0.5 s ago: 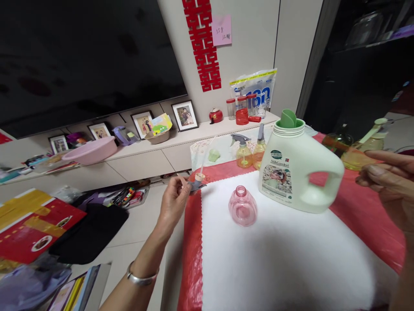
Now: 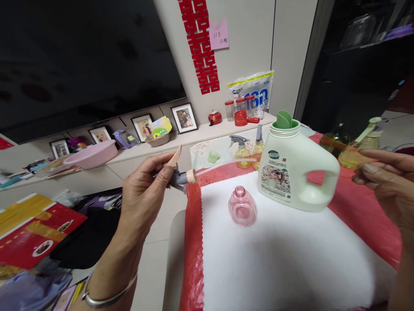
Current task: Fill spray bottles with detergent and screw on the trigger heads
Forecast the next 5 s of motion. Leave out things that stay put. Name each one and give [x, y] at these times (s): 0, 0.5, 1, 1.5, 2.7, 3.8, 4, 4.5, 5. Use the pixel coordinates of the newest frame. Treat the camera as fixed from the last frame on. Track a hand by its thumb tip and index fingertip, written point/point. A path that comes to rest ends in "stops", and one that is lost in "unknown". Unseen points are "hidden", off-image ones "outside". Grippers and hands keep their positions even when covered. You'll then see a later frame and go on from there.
grey and peach trigger head: [176, 176] [182, 160] [197, 159] hidden [245, 177] [242, 179] [243, 180] [242, 183] [241, 185]
left hand: [175, 166]/[174, 153] [186, 145]/[199, 141] [208, 148]/[221, 143] unknown
right hand: [359, 173]/[366, 151] [359, 174]/[365, 152] [361, 172]/[368, 151] [355, 176]/[361, 152] [268, 192]/[257, 187] [265, 192]/[259, 195] [264, 193]/[262, 199] [265, 194]/[265, 204] [265, 196]/[259, 200]

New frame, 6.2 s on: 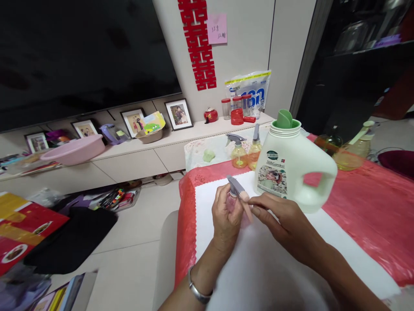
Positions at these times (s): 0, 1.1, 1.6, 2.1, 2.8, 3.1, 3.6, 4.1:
left hand: [240, 197]/[237, 186] [235, 194]/[236, 185] [238, 194]/[236, 187] [236, 193]/[234, 186] [232, 192]/[238, 186] [238, 193]/[238, 189] [240, 194]/[241, 192] [237, 194]/[242, 195]
right hand: [254, 208]/[247, 212] [247, 217]/[240, 192] [248, 215]/[240, 189] [248, 213]/[238, 190] [246, 215]/[238, 190] [245, 215]/[237, 193] [246, 211]/[239, 188] [246, 209]/[239, 190]

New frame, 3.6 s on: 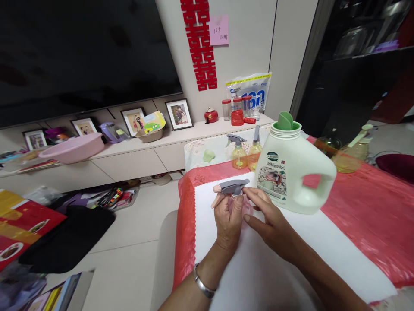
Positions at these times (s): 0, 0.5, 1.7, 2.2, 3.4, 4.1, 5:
grey and peach trigger head: [232, 187] [233, 187] [237, 188] [238, 189] [239, 188] [239, 188] [261, 176]
left hand: [239, 195]/[241, 192] [237, 194]/[242, 195] [231, 195]/[235, 191] [232, 196]/[241, 197] [232, 199]/[237, 194] [231, 199]/[237, 192] [232, 193]/[247, 192]
right hand: [246, 212]/[239, 189] [245, 210]/[238, 190] [240, 198]/[240, 196] [238, 200]/[239, 194] [238, 200]/[238, 193] [238, 201]/[237, 195] [247, 219]/[249, 191]

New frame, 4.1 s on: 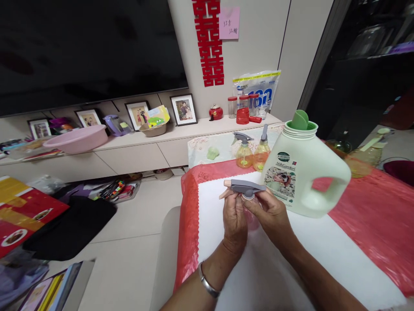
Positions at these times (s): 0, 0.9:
grey and peach trigger head: [246, 187] [270, 176]
left hand: [237, 198]/[243, 191] [238, 192]/[253, 191]
right hand: [245, 201]/[243, 194] [255, 220]/[257, 191]

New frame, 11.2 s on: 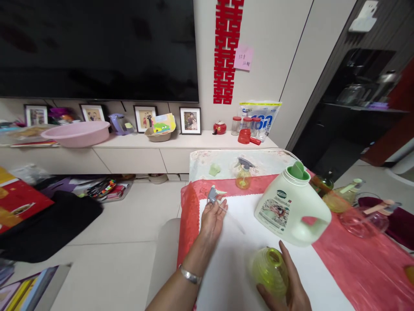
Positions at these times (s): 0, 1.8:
left hand: [219, 200]/[217, 198] [247, 241]/[236, 216]

